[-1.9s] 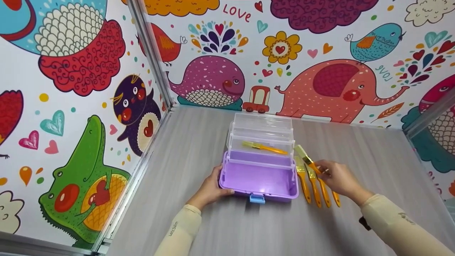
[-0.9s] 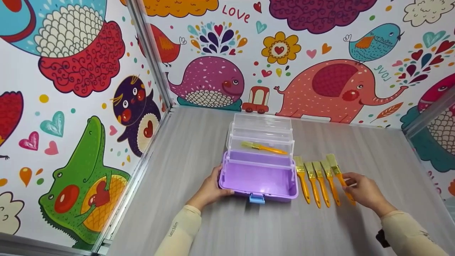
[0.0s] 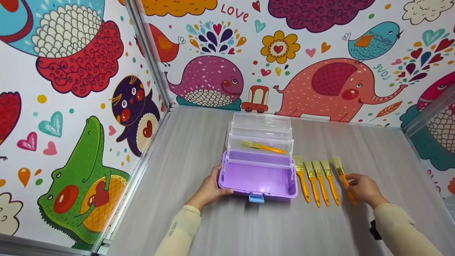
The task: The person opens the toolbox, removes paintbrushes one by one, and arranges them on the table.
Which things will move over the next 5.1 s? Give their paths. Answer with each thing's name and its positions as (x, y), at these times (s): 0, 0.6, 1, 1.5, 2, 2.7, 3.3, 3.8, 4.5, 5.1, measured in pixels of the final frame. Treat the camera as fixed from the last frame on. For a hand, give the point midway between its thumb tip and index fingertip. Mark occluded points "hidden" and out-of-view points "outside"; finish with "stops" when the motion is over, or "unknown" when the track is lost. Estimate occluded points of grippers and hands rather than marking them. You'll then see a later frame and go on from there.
right hand: (347, 187) (343, 188) (343, 188) (344, 189) (345, 188) (347, 189) (347, 179) (327, 160) (284, 154) (271, 156)

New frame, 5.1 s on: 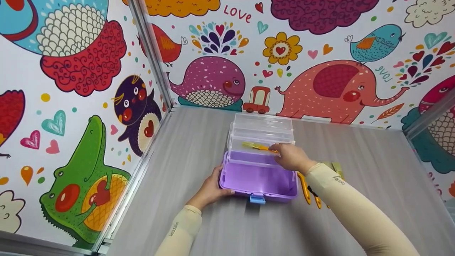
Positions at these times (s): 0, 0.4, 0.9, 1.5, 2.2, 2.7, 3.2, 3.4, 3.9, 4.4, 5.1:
orange-handled paintbrush: (264, 148) (265, 149) (264, 152) (263, 152) (262, 154) (262, 151) (270, 145) (276, 144) (292, 151) (306, 158) (323, 168)
right hand: (272, 157) (271, 160) (272, 159) (268, 157) (267, 159) (267, 157) (276, 153) (282, 152) (298, 160) (310, 168) (327, 178)

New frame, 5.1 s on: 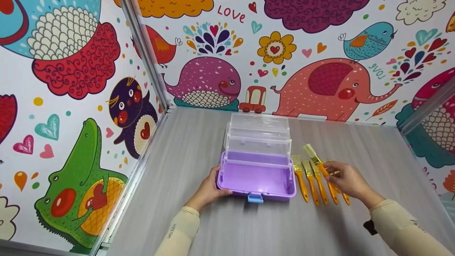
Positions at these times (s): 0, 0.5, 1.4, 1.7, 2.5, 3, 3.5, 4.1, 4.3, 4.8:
orange-handled paintbrush: (320, 166) (334, 169) (346, 171) (350, 174) (352, 175) (351, 179) stops
right hand: (324, 175) (337, 178) (349, 182) (352, 184) (355, 185) (354, 188) stops

